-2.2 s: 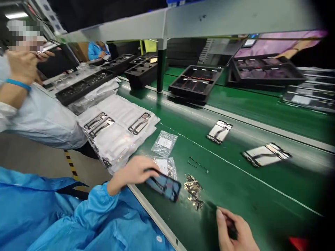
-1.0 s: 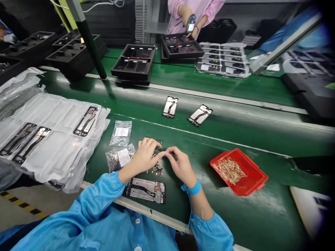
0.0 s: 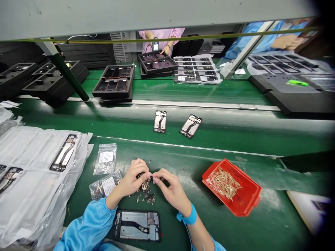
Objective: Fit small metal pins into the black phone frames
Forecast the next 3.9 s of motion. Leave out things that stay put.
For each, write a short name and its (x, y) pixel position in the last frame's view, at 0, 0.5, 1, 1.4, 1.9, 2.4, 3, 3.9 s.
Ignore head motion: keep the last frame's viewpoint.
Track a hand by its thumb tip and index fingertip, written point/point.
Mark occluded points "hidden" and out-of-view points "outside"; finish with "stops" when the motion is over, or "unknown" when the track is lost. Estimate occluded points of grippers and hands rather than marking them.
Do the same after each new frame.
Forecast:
black phone frame: (191, 125) (191, 125) (191, 125) (191, 125) (191, 125) (205, 130) (277, 144) (249, 152)
small black metal pin strip: (151, 175) (151, 178) (155, 174) (146, 163) (135, 159) (138, 161) (139, 161) (148, 203)
left hand: (150, 174)/(148, 179) (150, 176)/(148, 182) (152, 178)/(158, 172) (134, 158)/(141, 157) (133, 156)/(135, 154) (136, 158)/(139, 157) (136, 160)/(138, 158) (144, 207)/(147, 203)
right hand: (155, 178)/(151, 180) (154, 181)/(150, 181) (155, 179)/(153, 182) (159, 174)/(156, 176) (249, 187)/(247, 177) (214, 134)/(199, 125) (269, 140)/(268, 139) (243, 141)/(240, 144)

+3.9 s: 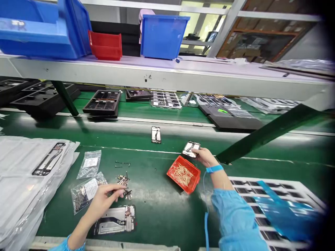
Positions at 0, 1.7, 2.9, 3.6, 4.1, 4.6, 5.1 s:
black phone frame: (115, 220) (115, 220) (117, 218) (122, 220) (129, 219) (123, 221) (129, 212)
black phone frame: (191, 149) (183, 152) stops
small black metal pin strip: (126, 188) (132, 204) (123, 207) (125, 208) hidden hidden hidden
left hand: (123, 190)/(126, 190) (134, 207)/(136, 199) (120, 237)/(115, 197) (115, 235)/(114, 215) (124, 234)/(124, 199) (125, 231)/(129, 201) (125, 207)/(123, 204)

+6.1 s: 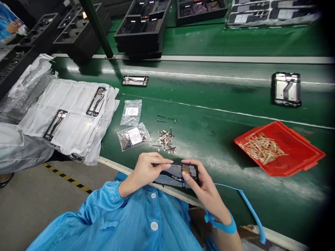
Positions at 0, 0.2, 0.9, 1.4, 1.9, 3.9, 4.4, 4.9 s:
black phone frame: (175, 174) (175, 175) (184, 176) (191, 179) (194, 179) hidden hidden hidden
black phone frame: (135, 81) (135, 81) (135, 81) (135, 81) (135, 81) (135, 81) (159, 78) (149, 137)
left hand: (170, 164)/(173, 162) (170, 165)/(173, 163) (175, 164)/(182, 163) (182, 166)/(188, 164) (184, 167)/(190, 166) (159, 112)/(156, 122) (174, 74)/(171, 71) (141, 134)/(149, 121)
right hand: (185, 173)/(183, 162) (186, 174)/(183, 164) (206, 162)/(191, 164) (232, 167)/(196, 165) (234, 168)/(201, 166) unknown

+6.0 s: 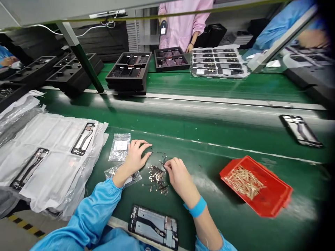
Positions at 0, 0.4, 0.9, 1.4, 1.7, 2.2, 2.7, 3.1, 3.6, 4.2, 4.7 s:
small black metal pin strip: hidden hidden hidden hidden hidden (155, 169) (159, 169) (164, 157) (170, 188) (170, 186) (174, 193)
left hand: (149, 152)/(151, 146) (145, 148)/(148, 147) (151, 155)/(154, 154) (156, 165)/(152, 170) (148, 155)/(145, 160) (154, 167)/(152, 170) (156, 167)/(156, 165) (157, 162)/(159, 156) (172, 192)/(170, 192) (169, 191)/(166, 182) (174, 198)/(170, 189)
right hand: (167, 165)/(167, 170) (172, 162)/(171, 165) (169, 170)/(166, 173) (160, 169)/(159, 168) (164, 178)/(165, 168) (155, 170)/(156, 170) (160, 173)/(158, 172) (189, 175)/(185, 173) (179, 193)/(175, 187) outside outside

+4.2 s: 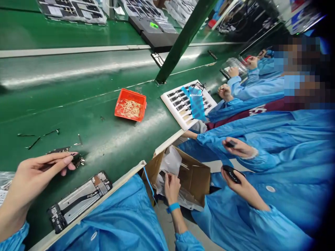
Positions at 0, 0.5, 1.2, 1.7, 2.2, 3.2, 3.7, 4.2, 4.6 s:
black phone frame: (80, 202) (80, 202) (80, 202) (80, 202) (80, 202) (80, 202) (85, 196) (83, 198) (84, 199)
small black metal pin strip: (76, 154) (83, 156) (88, 161) (75, 160) (78, 161) (90, 158) (93, 176) (89, 181) (90, 182)
left hand: (72, 160)/(73, 155) (79, 161)/(82, 156) (83, 166)/(90, 165) (77, 163)/(84, 168) (80, 165)/(85, 171) (60, 178)/(69, 162) (92, 207)/(75, 186) (91, 208)/(72, 185) (91, 211)/(77, 185)
right hand: (167, 168)/(169, 169) (193, 147)/(196, 139) (101, 192)/(101, 195) (78, 162)/(74, 163) (81, 162)/(73, 165) (93, 159)/(90, 161) (93, 176)/(97, 179) (90, 180)/(95, 181) (93, 180)/(92, 181)

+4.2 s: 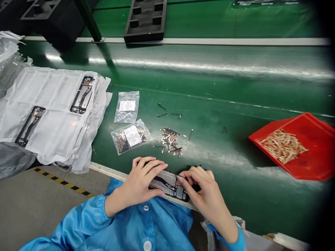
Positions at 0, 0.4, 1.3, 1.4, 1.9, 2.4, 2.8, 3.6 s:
black phone frame: (167, 184) (168, 186) (176, 192) (176, 192) (178, 192) (178, 192) (173, 189) (172, 181)
left hand: (167, 198)/(167, 166) (165, 200)/(172, 171) (173, 205)/(172, 178) (174, 206)/(173, 174) (174, 206)/(175, 173) (174, 207)/(177, 168) (171, 183)/(169, 168) (162, 175)/(157, 186)
right hand: (181, 177)/(181, 180) (182, 179)/(180, 178) (188, 182)/(185, 180) (189, 183)/(186, 178) (189, 180)/(187, 180) (191, 182)/(190, 174) (189, 184)/(184, 185) (184, 185)/(184, 189)

